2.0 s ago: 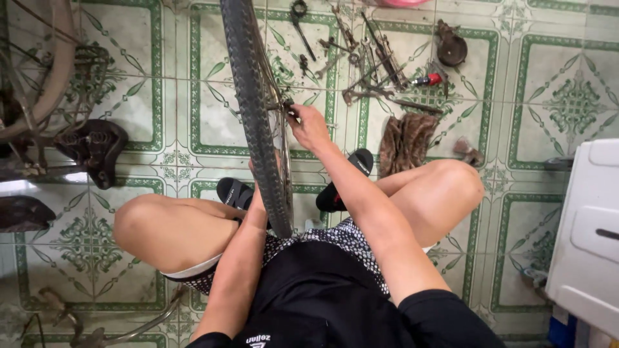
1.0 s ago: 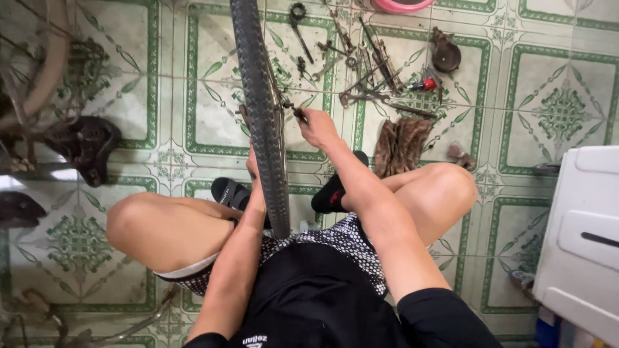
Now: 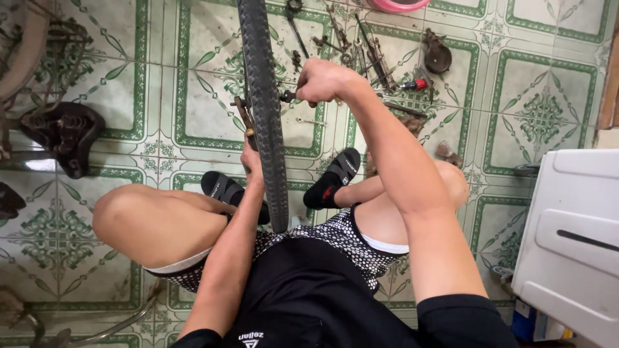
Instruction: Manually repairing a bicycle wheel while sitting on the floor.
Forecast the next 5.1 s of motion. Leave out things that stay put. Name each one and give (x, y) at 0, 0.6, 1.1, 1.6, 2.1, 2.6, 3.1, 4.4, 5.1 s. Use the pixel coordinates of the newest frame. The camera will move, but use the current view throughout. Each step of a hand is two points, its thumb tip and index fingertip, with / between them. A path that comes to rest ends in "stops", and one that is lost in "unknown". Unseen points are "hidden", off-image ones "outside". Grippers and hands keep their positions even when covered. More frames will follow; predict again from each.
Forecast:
small dark wrench: (301, 95) (302, 94) (302, 102) (296, 105) (291, 107) (290, 114) (293, 110) (307, 100) (298, 97)
pliers with yellow-black handles: (248, 126) (249, 127) (252, 127) (249, 123) (245, 118) (242, 113) hidden (249, 129) (241, 118)
left hand: (265, 138)/(258, 132) (259, 141)/(257, 134) (270, 141)/(262, 133) (260, 146)/(263, 152) (253, 141)/(262, 149) (259, 135)/(262, 128) (253, 147)/(257, 153) (261, 142)/(254, 133) (264, 142)/(260, 133)
right hand: (304, 95)/(303, 97) (303, 92)/(311, 98) (298, 91)/(302, 100) (293, 118)/(297, 118) (290, 123)/(292, 107) (286, 120)/(289, 108) (286, 109)/(286, 98) (310, 102)/(310, 103) (292, 93)/(299, 99)

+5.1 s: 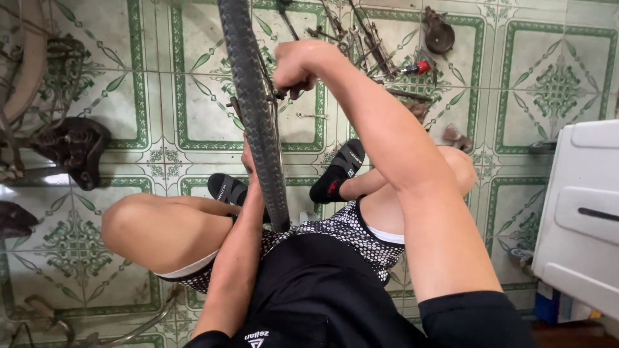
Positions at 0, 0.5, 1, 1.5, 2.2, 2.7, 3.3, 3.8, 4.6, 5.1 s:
bicycle wheel with black tire: (255, 100) (256, 101) (252, 98) (245, 93) (246, 93) (256, 104) (260, 103) (259, 103) (256, 103) (238, 100)
small dark wrench: (290, 91) (289, 105) (289, 117) (284, 106) (283, 97) (296, 112) (296, 97) (291, 91) (282, 90) (287, 98)
pliers with yellow-black handles: (239, 116) (240, 115) hidden hidden hidden (241, 125) (244, 125) (243, 128) (238, 115) (249, 137)
left hand: (264, 138)/(259, 130) (263, 137)/(259, 128) (264, 143)/(267, 149) (249, 144)/(252, 144) (254, 141)/(258, 144) (251, 139)/(249, 129) (263, 138)/(253, 130) (261, 141)/(258, 134) (257, 140)/(263, 134) (255, 144)/(261, 143)
right hand: (284, 87)/(291, 92) (290, 103)/(296, 105) (286, 123)/(285, 111) (282, 113)/(280, 97) (277, 103)/(277, 95) (294, 114)/(296, 108) (298, 101)/(301, 98) (288, 93)/(300, 92) (272, 77)/(279, 85) (286, 121)/(284, 101)

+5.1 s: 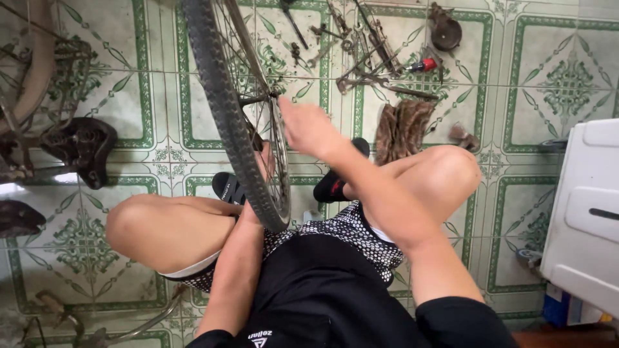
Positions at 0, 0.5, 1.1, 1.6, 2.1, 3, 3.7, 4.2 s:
bicycle wheel with black tire: (244, 102) (244, 101) (253, 103) (257, 102) (251, 102) (259, 103) (263, 103) (250, 101)
small dark wrench: (291, 100) (296, 107) (286, 119) (293, 119) (289, 121) (300, 116) (304, 117) (295, 110)
pliers with yellow-black handles: (255, 138) (258, 139) hidden hidden hidden (244, 123) (249, 126) hidden
left hand: (261, 145)/(267, 144) (258, 148)/(265, 149) (260, 150)/(267, 152) (268, 143)/(270, 145) (269, 148)/(270, 154) (260, 139)/(260, 133) (264, 138)/(259, 130) (270, 132)/(273, 129)
right hand: (290, 123)/(289, 103) (297, 113)/(292, 102) (286, 131)/(287, 111) (290, 126)/(291, 115) (284, 126)/(284, 112) (293, 123)/(295, 116) (304, 126)/(303, 117) (291, 116)/(288, 101)

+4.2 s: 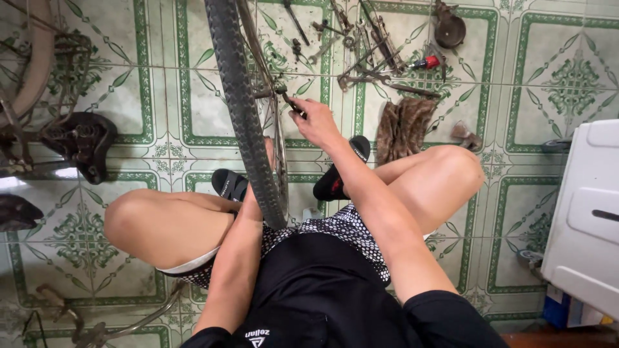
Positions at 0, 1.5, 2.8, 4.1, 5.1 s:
bicycle wheel with black tire: (251, 97) (254, 97) (263, 100) (251, 96) (256, 99)
small dark wrench: (295, 106) (307, 104) (294, 90) (283, 104) (287, 101)
left hand: (270, 128)/(273, 126) (261, 140)/(266, 144) (267, 137)/(264, 129) (273, 151)/(274, 156) (264, 145)/(267, 151)
right hand: (290, 113)/(288, 98) (302, 109)/(303, 103) (294, 87)/(304, 87) (287, 115)/(288, 99) (282, 104)/(280, 95)

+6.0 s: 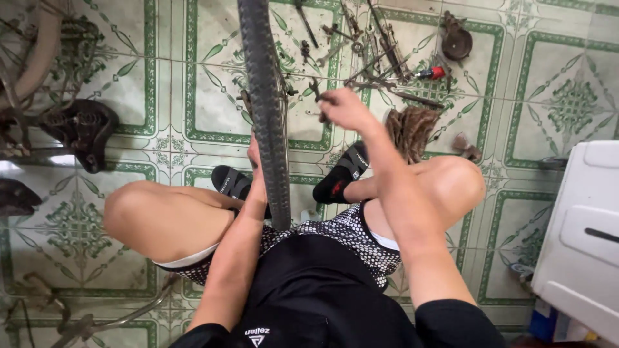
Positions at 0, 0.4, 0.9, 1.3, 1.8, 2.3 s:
small dark wrench: (320, 100) (314, 96) (312, 93) (313, 90) (313, 91) (305, 93)
pliers with yellow-black handles: (249, 108) (255, 118) (252, 110) (260, 123) (257, 115) hidden
left hand: (263, 132)/(269, 125) (272, 133)/(267, 123) (272, 133)/(270, 124) (278, 136)/(269, 124) (277, 135)/(272, 127) (272, 139)/(274, 138)
right hand: (320, 104)/(320, 105) (314, 102)/(314, 102) (310, 93)/(321, 97) (310, 90)/(318, 94) (311, 88)/(318, 94) (316, 95)/(319, 96)

